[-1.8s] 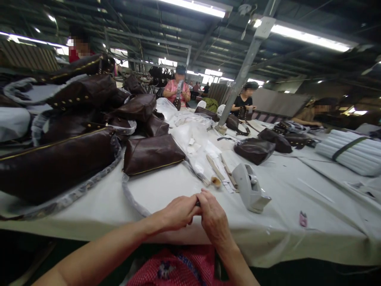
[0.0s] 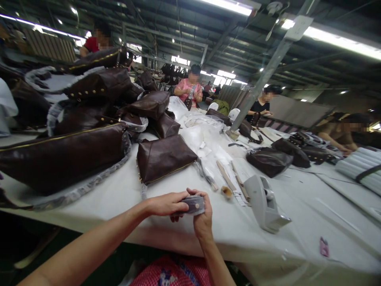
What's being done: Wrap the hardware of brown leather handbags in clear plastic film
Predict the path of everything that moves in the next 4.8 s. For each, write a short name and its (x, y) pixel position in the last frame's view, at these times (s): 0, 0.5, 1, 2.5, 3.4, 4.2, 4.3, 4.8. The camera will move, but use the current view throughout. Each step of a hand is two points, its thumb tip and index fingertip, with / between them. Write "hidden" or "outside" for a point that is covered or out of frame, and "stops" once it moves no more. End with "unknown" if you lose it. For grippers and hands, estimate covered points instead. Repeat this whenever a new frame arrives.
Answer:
brown leather handbag with plastic-wrapped strap: (165, 157) (166, 157) (166, 157) (165, 161) (168, 171) (172, 171) stops
left hand: (190, 209)/(189, 208) (188, 210)/(188, 212) (188, 212)/(185, 212) (176, 184)/(175, 189) (182, 199)/(178, 206) (185, 199)/(182, 205) stops
right hand: (195, 200)/(196, 196) (192, 205)/(193, 200) (186, 204)/(190, 201) (204, 185)/(204, 183) (190, 213)/(188, 199) (181, 218)/(181, 203) (182, 218)/(180, 203) (199, 205)/(196, 205)

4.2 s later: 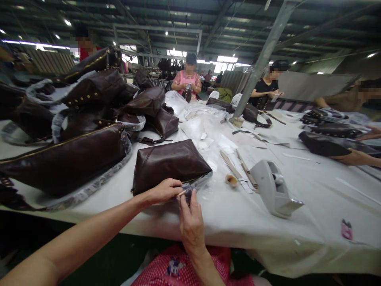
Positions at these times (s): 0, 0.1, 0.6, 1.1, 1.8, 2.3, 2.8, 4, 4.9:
left hand: (184, 191)/(182, 197) (186, 193)/(182, 196) (185, 193)/(184, 195) (184, 192)/(182, 198) (181, 191)/(183, 195) (182, 193)/(184, 198) (185, 201)/(182, 202) (190, 181)/(183, 187) (187, 181)/(182, 187)
right hand: (183, 210)/(181, 195) (184, 210)/(181, 196) (199, 196)/(198, 196) (190, 190)/(190, 190) (192, 192)/(192, 196) (190, 200)/(189, 204) (189, 201)/(189, 204) (216, 180)/(215, 186) unknown

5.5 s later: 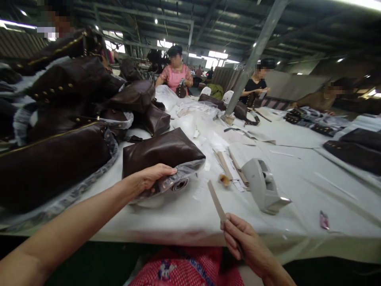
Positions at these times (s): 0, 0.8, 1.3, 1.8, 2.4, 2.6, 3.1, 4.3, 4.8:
brown leather handbag with plastic-wrapped strap: (161, 154) (167, 158) (167, 161) (163, 162) stops
tan and white paper strip: (221, 212) (194, 214) (195, 222) (193, 217) (190, 219) (184, 205) (180, 193) (177, 186) (178, 189)
left hand: (180, 172)/(176, 179) (185, 181)/(180, 184) (188, 187)/(180, 189) (187, 190)/(181, 191) (186, 191)/(181, 192) (185, 192)/(182, 194) (182, 194)/(179, 196) (178, 194)/(180, 192) (177, 196)/(180, 190)
right hand: (223, 221)/(223, 231) (198, 218)/(195, 223) (191, 215)/(194, 221) (189, 218)/(192, 217) (186, 215)/(187, 212) (180, 202)/(181, 202) (189, 209)/(195, 206) (188, 191)/(188, 195) (183, 189)/(181, 194)

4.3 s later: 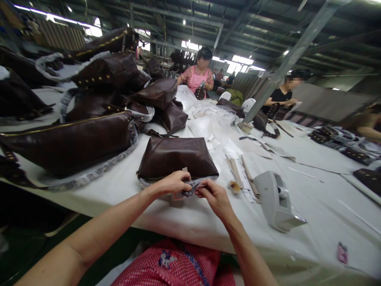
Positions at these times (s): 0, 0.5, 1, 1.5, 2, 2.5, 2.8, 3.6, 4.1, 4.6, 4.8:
brown leather handbag with plastic-wrapped strap: (177, 159) (177, 157) (178, 157) (180, 157) (182, 157) (184, 157) (183, 156) (184, 155) stops
left hand: (189, 189)/(190, 187) (188, 190)/(191, 185) (189, 193)/(197, 189) (188, 191)/(188, 187) (188, 185)/(191, 185) (192, 183)/(191, 184) (191, 181)/(191, 183) (190, 181)/(190, 181) (192, 183)/(192, 181) (191, 182)/(192, 182) (189, 178)/(192, 181)
right hand: (199, 188)/(199, 191) (194, 185)/(192, 189) (190, 187)/(192, 190) (192, 186)/(192, 188) (198, 182)/(195, 185) (198, 179)/(195, 182) (197, 181)/(196, 169) (197, 176)/(194, 179) stops

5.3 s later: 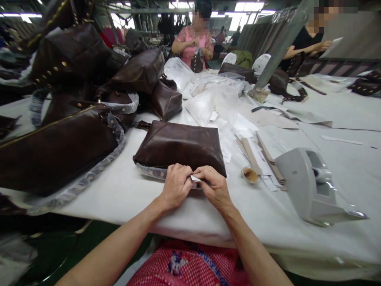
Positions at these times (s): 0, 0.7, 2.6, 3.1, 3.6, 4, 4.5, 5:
brown leather handbag with plastic-wrapped strap: (180, 148) (181, 147) (178, 154) (180, 154) (188, 150) stops
tan and white paper strip: (195, 179) (192, 179) (206, 188) (211, 184) (216, 179) (215, 181) (214, 180) (212, 184)
piece of clear tape: hidden hidden hidden (364, 208) (301, 212) (220, 191) (217, 185) (215, 193)
left hand: (189, 177)/(191, 181) (189, 174)/(189, 181) (207, 189)/(206, 189) (212, 185)/(209, 185) (215, 182)/(213, 180) (213, 183)/(213, 182) (216, 183)/(213, 184) (218, 184)/(213, 185)
right hand: (200, 178)/(195, 181) (197, 188)/(191, 186) unknown

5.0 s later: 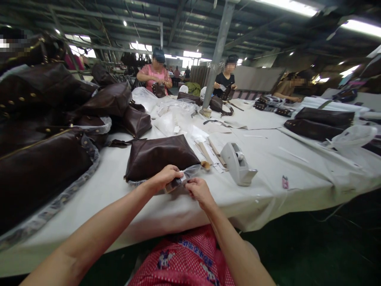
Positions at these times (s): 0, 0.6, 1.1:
right hand: (185, 186)/(187, 185) (182, 186)/(186, 185) (187, 190)/(191, 196)

